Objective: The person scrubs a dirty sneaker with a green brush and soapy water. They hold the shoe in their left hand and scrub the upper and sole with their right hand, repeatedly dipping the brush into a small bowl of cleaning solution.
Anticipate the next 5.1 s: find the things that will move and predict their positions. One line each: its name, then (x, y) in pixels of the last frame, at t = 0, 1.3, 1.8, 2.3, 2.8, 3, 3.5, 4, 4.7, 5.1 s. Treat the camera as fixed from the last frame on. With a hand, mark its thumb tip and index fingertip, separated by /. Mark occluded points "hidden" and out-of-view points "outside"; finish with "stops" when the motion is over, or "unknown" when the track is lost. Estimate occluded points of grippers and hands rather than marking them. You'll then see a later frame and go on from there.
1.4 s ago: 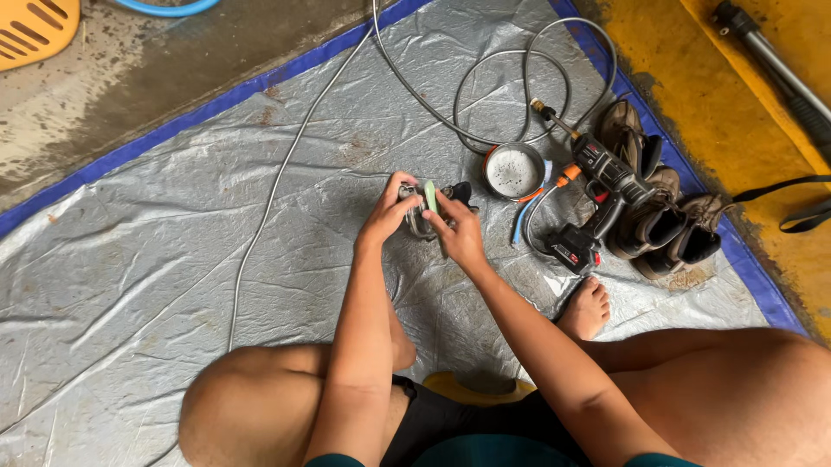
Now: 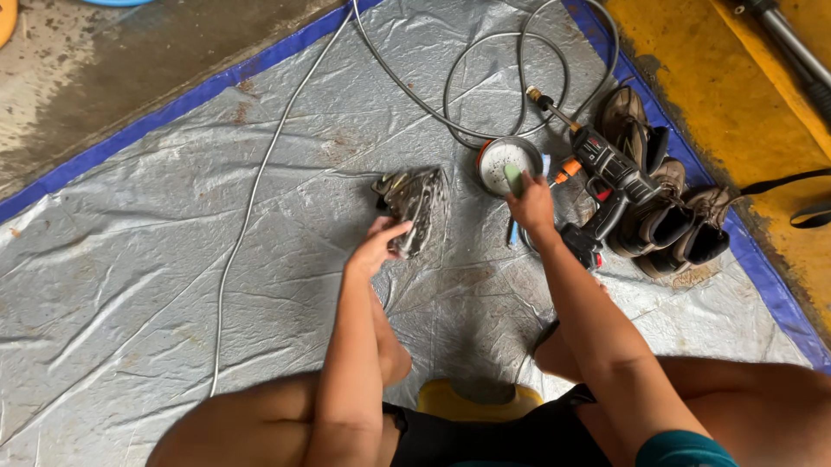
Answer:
dirty soapy sneaker: (414, 208) (432, 210) stops
green scrub brush: (514, 179) (444, 219) (426, 243) (422, 238) (420, 233) (416, 231) (429, 204) (426, 187) (418, 217) (450, 206)
left hand: (417, 223)/(402, 222) (431, 270)/(405, 227) (434, 269)/(412, 227) (433, 267)/(410, 232) stops
right hand: (508, 193)/(523, 173) (449, 234)/(451, 215) (439, 256)/(431, 235) (434, 250)/(425, 232) (434, 244)/(422, 228) (431, 235)/(421, 218) (443, 219)/(432, 199) (435, 207)/(435, 182) (431, 228)/(425, 209) (458, 224)/(461, 201)

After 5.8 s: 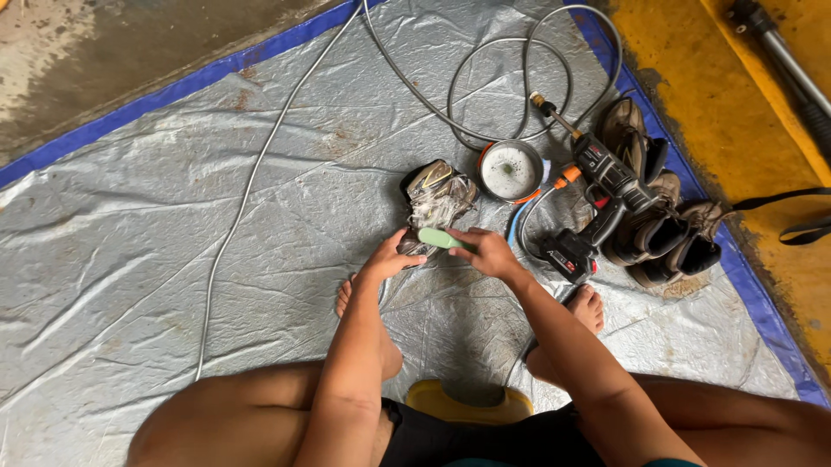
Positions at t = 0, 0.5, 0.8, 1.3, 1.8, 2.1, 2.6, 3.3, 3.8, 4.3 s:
green scrub brush: (439, 239) (434, 243) (437, 243) (428, 242) (430, 238) (440, 224) (448, 208) (479, 207) (489, 202) (466, 192)
left hand: (426, 260)/(405, 230) (426, 258)/(404, 228) (419, 249)/(403, 227) (419, 252)/(411, 221) (418, 249)/(412, 219) (418, 248)/(412, 219) (417, 249)/(411, 219) (424, 242)/(421, 227) (436, 241)/(424, 231) (456, 226)/(460, 206)
right hand: (448, 251)/(445, 230) (448, 255)/(441, 235) (451, 254)/(443, 234) (442, 257)/(435, 234) (444, 253)/(436, 230) (451, 241)/(446, 216) (456, 231)/(453, 207) (473, 231)/(486, 229) (478, 231)/(492, 225) (458, 223)/(469, 216)

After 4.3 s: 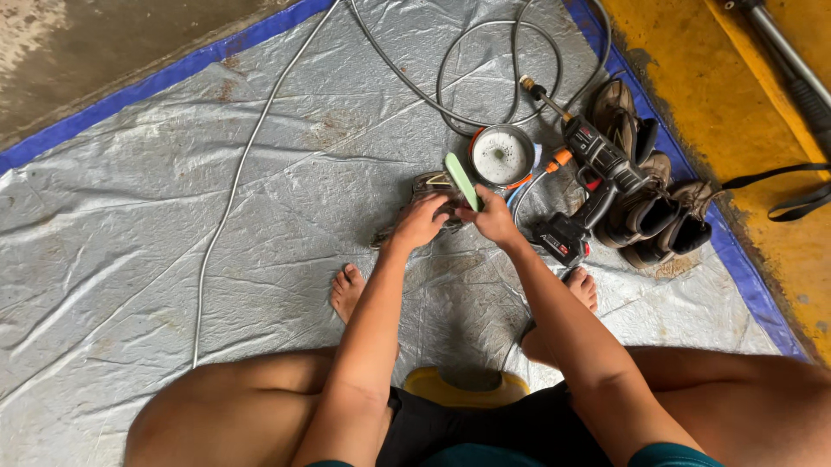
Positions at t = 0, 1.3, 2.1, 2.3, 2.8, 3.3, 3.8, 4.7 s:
green scrub brush: (461, 180) (464, 178) (476, 140) (466, 123) (502, 164) (456, 206) (446, 202) (430, 178)
left hand: (452, 215)/(454, 195) (444, 205)/(441, 195) (421, 181)/(422, 183) (410, 184)/(405, 190) (444, 228)/(434, 199) (438, 233)/(422, 196) stops
right hand: (453, 212)/(464, 204) (464, 205)/(471, 186) (463, 171)/(475, 170) (451, 154)/(469, 150) (500, 180)/(513, 172) (463, 224)/(465, 206) (453, 220)/(454, 198) (434, 198)/(439, 176)

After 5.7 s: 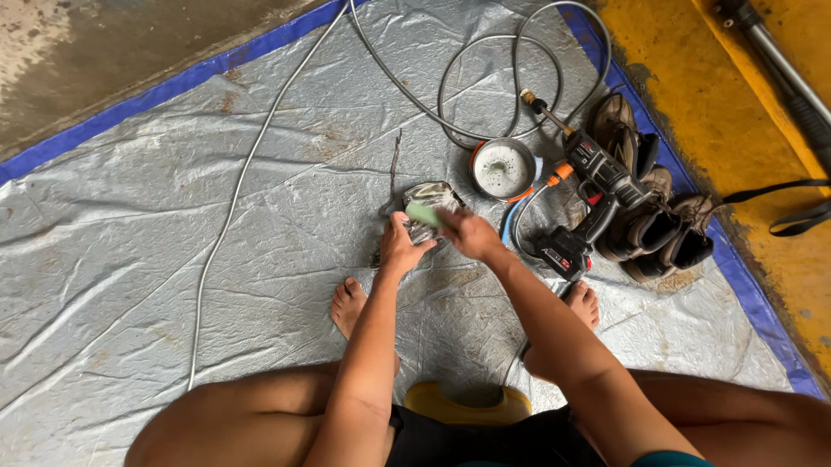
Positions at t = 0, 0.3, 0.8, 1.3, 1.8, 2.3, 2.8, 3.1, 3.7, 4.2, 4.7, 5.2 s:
dirty soapy sneaker: (426, 217) (425, 217) (427, 216) (429, 217) (429, 216) (427, 216) (432, 225) (430, 234) (435, 208) (435, 196) (436, 182) (439, 186)
green scrub brush: (425, 215) (432, 220) (448, 220) (448, 233) (426, 233) (461, 219) (482, 222) (490, 219) (466, 184) (439, 188) (428, 196) (435, 180)
left hand: (436, 243)/(407, 221) (435, 244)/(403, 216) (435, 242)/(408, 216) (421, 241)/(414, 218) (418, 243)/(410, 217) (418, 241)/(411, 216) (426, 196)/(406, 208) (434, 201)/(412, 208) (438, 202)/(419, 182) (432, 199)/(421, 168) (426, 203)/(414, 167) (433, 208)/(415, 171)
right hand: (440, 231)/(435, 212) (446, 240)/(440, 218) (457, 243)/(458, 222) (453, 258)/(457, 234) (438, 255)/(436, 234) (467, 244)/(471, 220) (470, 246)/(474, 242) (475, 243)/(476, 238) (459, 213)/(473, 183) (448, 219)/(454, 185) (447, 220)/(443, 189) (452, 205)/(449, 176)

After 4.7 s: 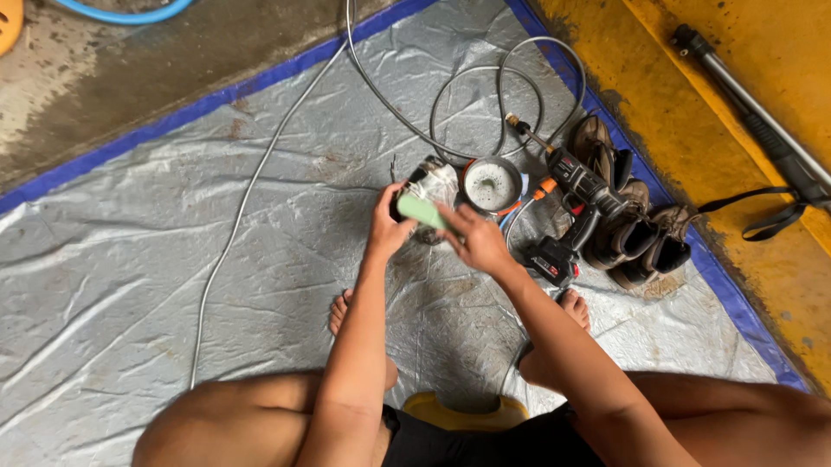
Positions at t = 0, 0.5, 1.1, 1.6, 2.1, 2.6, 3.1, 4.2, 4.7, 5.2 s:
dirty soapy sneaker: (430, 198) (432, 202) (447, 209) (446, 214) (454, 222) (459, 223) (456, 216) (444, 208) stops
green scrub brush: (422, 211) (428, 196) (464, 173) (469, 185) (475, 192) (467, 199) (469, 233) (488, 176) (475, 187) (463, 202)
left hand: (421, 218)/(409, 185) (427, 223)/(410, 189) (455, 239)/(435, 179) (455, 246)/(435, 184) (462, 256)/(442, 168) (474, 254)/(444, 177) (463, 255)/(442, 175) (460, 218)/(420, 163) (446, 219)/(429, 180) (440, 225)/(423, 184)
right hand: (441, 234)/(436, 205) (445, 219)/(441, 192) (478, 195)/(475, 174) (480, 203)/(479, 179) (491, 208)/(485, 185) (483, 216)/(478, 193) (484, 237)/(470, 220) (491, 195)/(500, 176) (468, 208)/(479, 189) (453, 223)/(465, 211)

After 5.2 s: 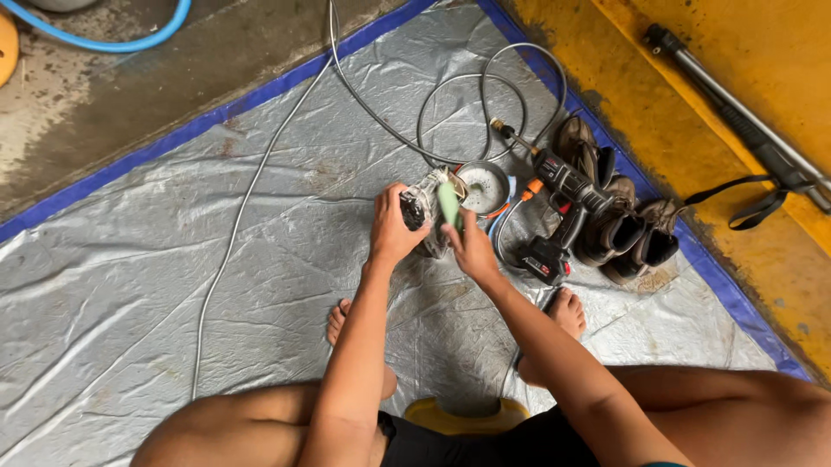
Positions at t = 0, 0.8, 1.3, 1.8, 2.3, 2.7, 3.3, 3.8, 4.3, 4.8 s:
green scrub brush: (449, 205) (461, 187) (448, 191) (446, 190) (451, 235) (456, 213) (446, 238) (442, 214) (441, 207) (436, 205)
left hand: (427, 228)/(407, 189) (434, 229)/(414, 191) (432, 232)/(412, 189) (439, 233)/(419, 190) (426, 226)/(423, 180) (431, 223)/(429, 183) (426, 205)/(417, 185) stops
right hand: (440, 226)/(452, 213) (451, 207)/(462, 200) (449, 214)/(456, 197) (453, 213)/(455, 195) (447, 254)/(456, 235) (445, 230)/(454, 204) (439, 256)/(448, 234) (431, 233)/(444, 203) (433, 227)/(445, 194) (433, 226)/(441, 191)

